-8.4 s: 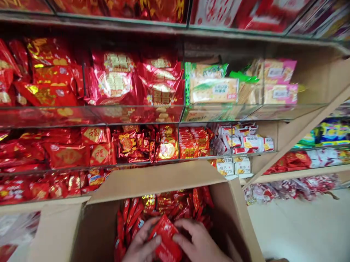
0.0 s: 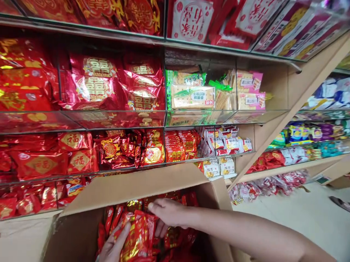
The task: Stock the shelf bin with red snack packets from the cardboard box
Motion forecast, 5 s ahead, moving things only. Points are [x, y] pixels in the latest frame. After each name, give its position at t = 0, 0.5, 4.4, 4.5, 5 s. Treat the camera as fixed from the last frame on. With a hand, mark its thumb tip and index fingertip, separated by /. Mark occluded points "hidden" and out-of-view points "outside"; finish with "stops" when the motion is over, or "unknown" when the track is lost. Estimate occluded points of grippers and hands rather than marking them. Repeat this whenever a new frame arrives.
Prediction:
red and gold snack packet: [143, 231] [144, 226] [191, 143] stops
red and gold snack packet: [134, 239] [139, 253] hidden hidden hidden
cardboard box flap: [137, 185] [137, 185] [137, 185] [137, 185] [118, 194]
left hand: [135, 225]/[130, 219] [137, 236]/[138, 224] unknown
right hand: [148, 211]/[146, 217] [150, 234]/[152, 219] [185, 150]/[188, 140] [181, 159]/[182, 147] [175, 172]/[172, 164]

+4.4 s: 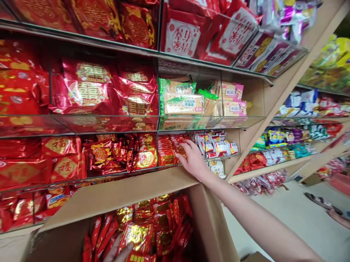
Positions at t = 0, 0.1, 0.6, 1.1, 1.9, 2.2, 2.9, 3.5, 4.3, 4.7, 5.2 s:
red and gold snack packet: hidden hidden hidden [144, 248] [164, 177] [160, 183] [164, 196] [178, 154] [183, 150] stops
red and gold snack packet: hidden hidden hidden outside [140, 197] [141, 202] [138, 204] [134, 199] stops
cardboard box flap: [120, 195] [120, 195] [110, 200] [127, 197] [128, 211] [125, 219] [118, 217] [122, 206] [121, 203] [122, 203] [127, 203]
right hand: [176, 154]/[179, 145] [173, 163]/[174, 151] [167, 176]/[164, 168] [158, 207]/[148, 198] [160, 177]/[165, 174] [161, 187]/[162, 178] [155, 198]/[155, 189] [182, 151]/[185, 151] [183, 156]/[184, 152] [183, 159]/[180, 152] [180, 158]/[184, 157]

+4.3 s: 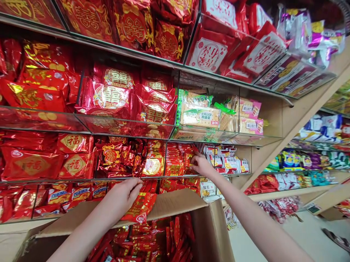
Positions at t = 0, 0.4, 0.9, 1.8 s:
red and gold snack packet: [139, 207] [139, 208] [140, 207] [160, 173]
right hand: [191, 167]/[192, 163] [190, 170]/[188, 162] [188, 168]/[192, 168] [169, 173]/[169, 164]

